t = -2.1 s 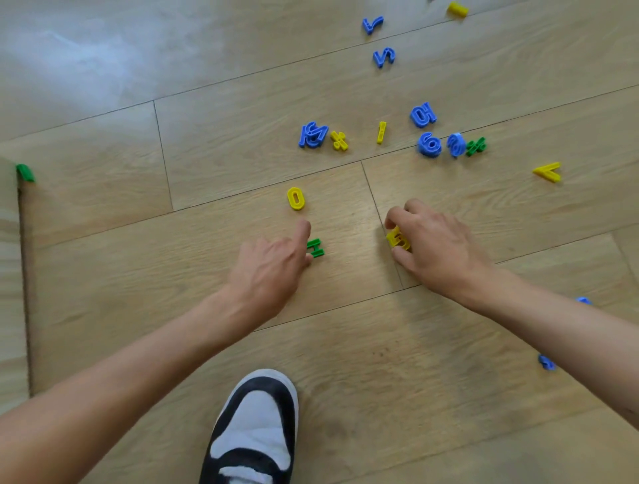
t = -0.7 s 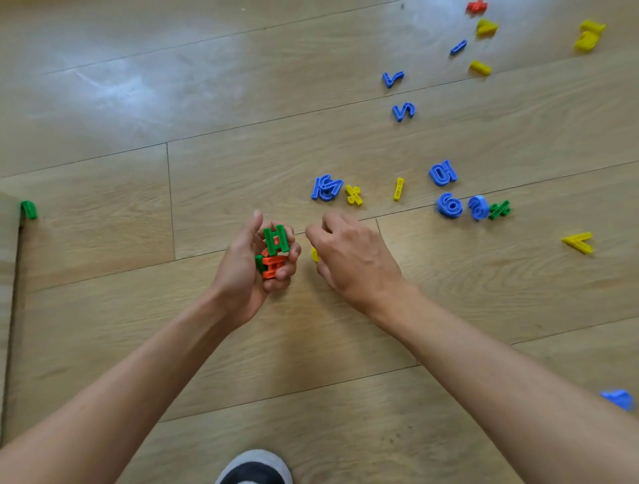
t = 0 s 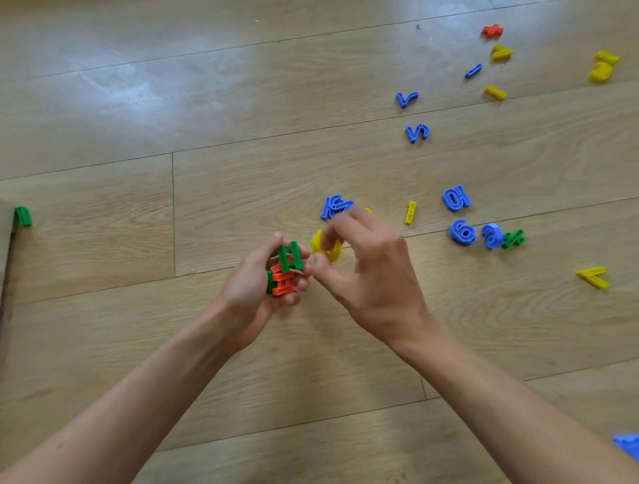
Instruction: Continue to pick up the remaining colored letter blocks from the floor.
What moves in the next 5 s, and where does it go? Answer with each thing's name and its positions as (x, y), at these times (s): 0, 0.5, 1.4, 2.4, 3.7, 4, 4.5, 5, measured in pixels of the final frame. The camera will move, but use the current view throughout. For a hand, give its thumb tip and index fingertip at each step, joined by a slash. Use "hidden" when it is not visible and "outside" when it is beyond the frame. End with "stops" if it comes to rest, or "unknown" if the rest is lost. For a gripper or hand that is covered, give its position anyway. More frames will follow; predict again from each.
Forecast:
green letter H: (290, 257) (299, 237) hidden (400, 272) (466, 289) hidden hidden hidden
bunch of orange and green blocks: (280, 281) (289, 266) (336, 270) (387, 294) (447, 307) hidden hidden hidden
yellow number 5: (326, 245) (288, 247) hidden hidden hidden hidden hidden hidden
cluster of blue number blocks: (335, 207) (335, 207) (330, 242) (365, 284) (432, 294) (519, 319) outside hidden
yellow division sign: (367, 211) (367, 211) hidden (378, 274) (445, 282) hidden hidden hidden
blue number 6: (462, 233) (462, 233) (462, 233) (465, 230) (478, 213) (531, 248) hidden hidden
blue rounded number block: (491, 236) (491, 236) (491, 236) (481, 230) (490, 248) (562, 269) hidden hidden
green math symbol block: (513, 239) (513, 239) (513, 239) (489, 226) hidden hidden hidden hidden
left hand: (282, 232)/(307, 252) (294, 215)/(307, 234) (346, 222)/(376, 221) (384, 249)/(408, 265) (448, 260)/(473, 279) (536, 269)/(588, 269) unknown
right hand: (318, 254)/(325, 250) (333, 211)/(349, 178) (350, 242)/(316, 235) (459, 229)/(466, 218) (455, 228)/(462, 212) (511, 263)/(508, 242) unknown

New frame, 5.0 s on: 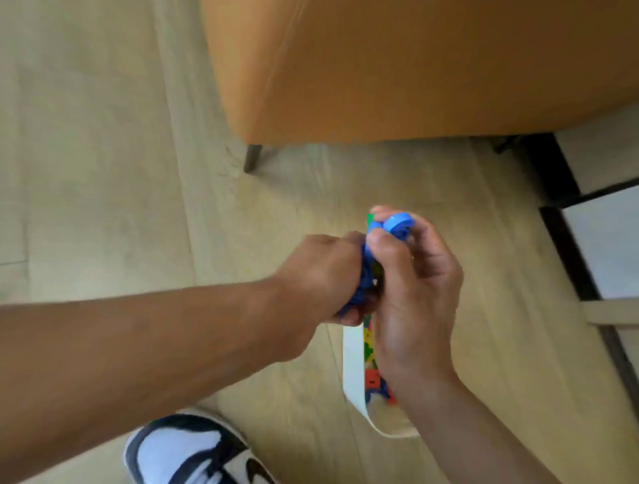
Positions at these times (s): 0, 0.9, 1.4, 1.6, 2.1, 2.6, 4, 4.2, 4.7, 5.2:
left hand: (375, 257)/(393, 276) (327, 275)/(313, 291) outside outside outside outside outside outside outside unknown
right hand: (367, 230)/(375, 223) (319, 314)/(322, 285) outside outside outside outside outside outside outside unknown

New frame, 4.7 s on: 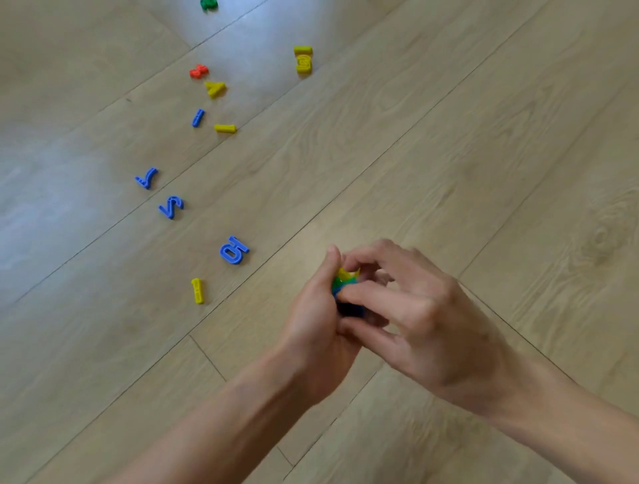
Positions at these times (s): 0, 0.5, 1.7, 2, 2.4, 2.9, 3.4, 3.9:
blue number 10: (234, 250) (234, 250) (234, 259) (148, 202) (139, 220) hidden hidden hidden
yellow bar block: (198, 290) hidden (190, 271) (150, 235) hidden hidden hidden hidden
blue number 2: (171, 207) (171, 207) (171, 207) (171, 207) (171, 207) (180, 205) (185, 162) (156, 131)
left hand: (339, 246)/(380, 267) (180, 224)/(191, 251) (179, 271)/(176, 281) (137, 228)/(159, 217) (99, 194)/(130, 192) (117, 164)/(129, 186) (141, 168)/(141, 179) (138, 115)/(171, 111)
right hand: (346, 310)/(347, 296) (218, 219)/(207, 187) (243, 258)/(237, 249) (158, 208)/(151, 191) (120, 192)/(115, 186) (188, 202)/(174, 202) (191, 162)/(181, 154) (158, 129)/(150, 122)

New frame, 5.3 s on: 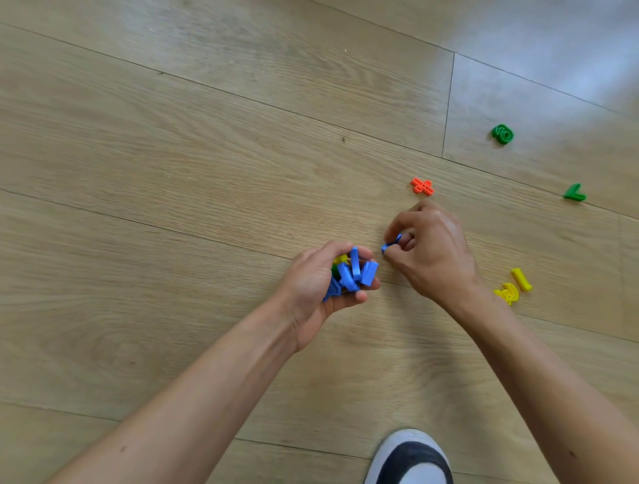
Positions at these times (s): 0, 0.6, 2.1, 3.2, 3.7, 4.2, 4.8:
blue bar block: (391, 242) (398, 217) hidden hidden hidden hidden hidden
yellow bar block: hidden (407, 251) (436, 301) hidden hidden hidden hidden
yellow V-shaped block: (416, 217) (416, 217) (416, 217) (416, 217) (405, 213) (434, 156) (437, 160)
orange division sign: (422, 187) (422, 187) (422, 187) (422, 187) (418, 211) (444, 154) (440, 147)
yellow number 3: (507, 293) hidden (524, 297) (408, 259) (388, 259) (447, 198) (455, 185)
yellow bar block: (521, 279) hidden (535, 293) (384, 216) (370, 214) hidden hidden
left hand: (357, 244)/(375, 256) (366, 222)/(394, 237) (455, 259)/(494, 282) (399, 202)/(419, 199) (379, 203)/(403, 203) (449, 144)/(480, 141) (457, 134)/(480, 135)
right hand: (391, 244)/(385, 243) (402, 225)/(402, 216) (509, 299)/(514, 293) (417, 220)/(413, 193) (410, 220)/(404, 201) (448, 164)/(426, 146) (503, 129)/(512, 111)

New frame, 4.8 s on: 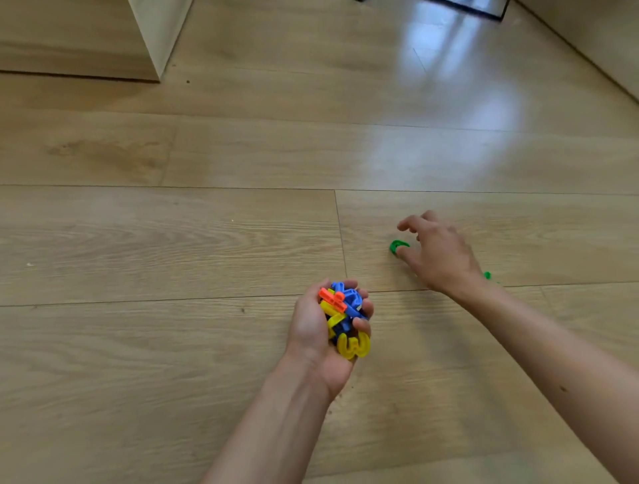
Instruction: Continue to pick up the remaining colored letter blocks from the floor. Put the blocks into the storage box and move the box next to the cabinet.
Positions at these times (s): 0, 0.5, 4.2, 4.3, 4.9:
yellow V-shaped block: (332, 314) (338, 301) hidden hidden hidden
yellow number 3: (352, 344) (357, 330) hidden hidden hidden
right hand: (396, 246)/(399, 227) (388, 240)/(387, 234) unknown

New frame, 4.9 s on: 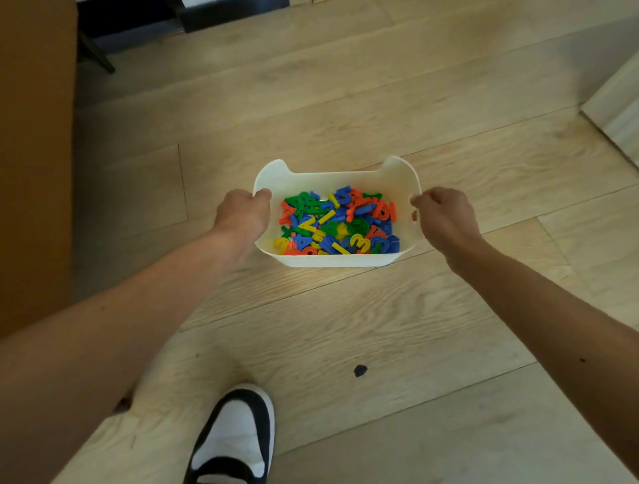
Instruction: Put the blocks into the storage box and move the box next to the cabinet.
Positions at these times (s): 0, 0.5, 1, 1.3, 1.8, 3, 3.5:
white storage box: (336, 216) (348, 118) hidden hidden hidden outside outside
left hand: (264, 193)/(264, 213) (235, 78)/(235, 113) unknown
right hand: (417, 194)/(410, 203) (465, 99)/(458, 140) unknown

